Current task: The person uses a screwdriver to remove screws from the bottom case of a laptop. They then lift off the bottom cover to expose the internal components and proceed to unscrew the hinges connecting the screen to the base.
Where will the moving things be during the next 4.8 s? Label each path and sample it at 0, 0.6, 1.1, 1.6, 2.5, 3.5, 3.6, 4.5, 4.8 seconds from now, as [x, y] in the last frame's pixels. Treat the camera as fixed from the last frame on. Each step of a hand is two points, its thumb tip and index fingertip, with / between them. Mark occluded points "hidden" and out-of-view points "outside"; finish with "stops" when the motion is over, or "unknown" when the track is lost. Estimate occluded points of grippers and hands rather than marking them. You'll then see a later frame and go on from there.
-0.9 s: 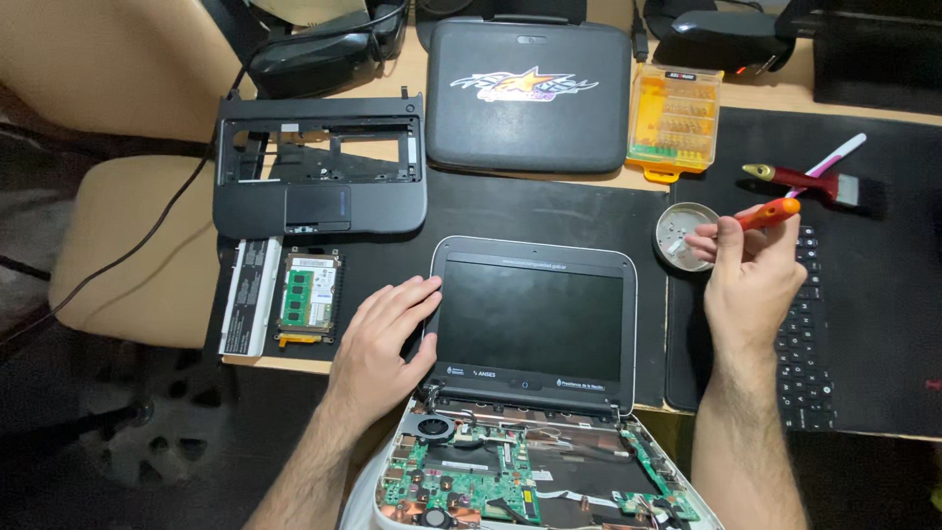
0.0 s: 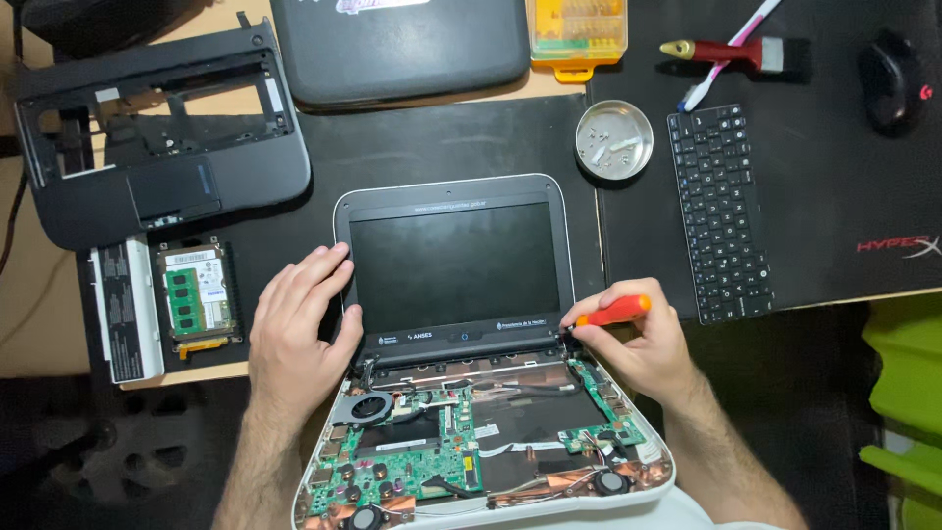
orange-handled screwdriver: [606, 314] [592, 323] [589, 335] [571, 334] [579, 342] [580, 342] [580, 339] [581, 343] [580, 334]
right hand: [569, 325]/[598, 304] [563, 332]/[584, 317] [568, 346]/[579, 330] [559, 345]/[568, 326] [604, 344]/[570, 333] [588, 350]/[571, 349] [590, 339]/[555, 337] [589, 353]/[594, 336] [602, 349]/[580, 315]

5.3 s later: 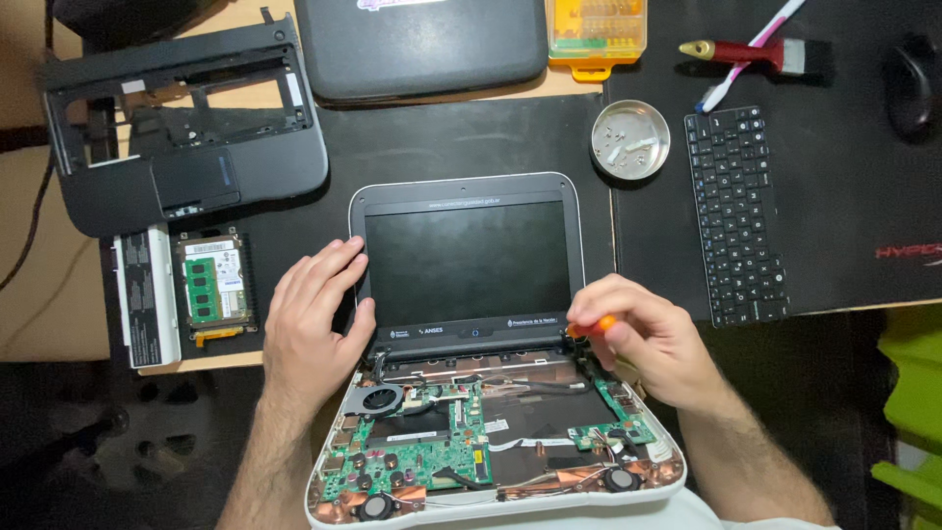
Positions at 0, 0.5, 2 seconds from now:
orange-handled screwdriver: [592, 325] [603, 307] [538, 179]
right hand: [605, 328]/[580, 323] [636, 297]/[600, 292] [501, 202]/[514, 178]

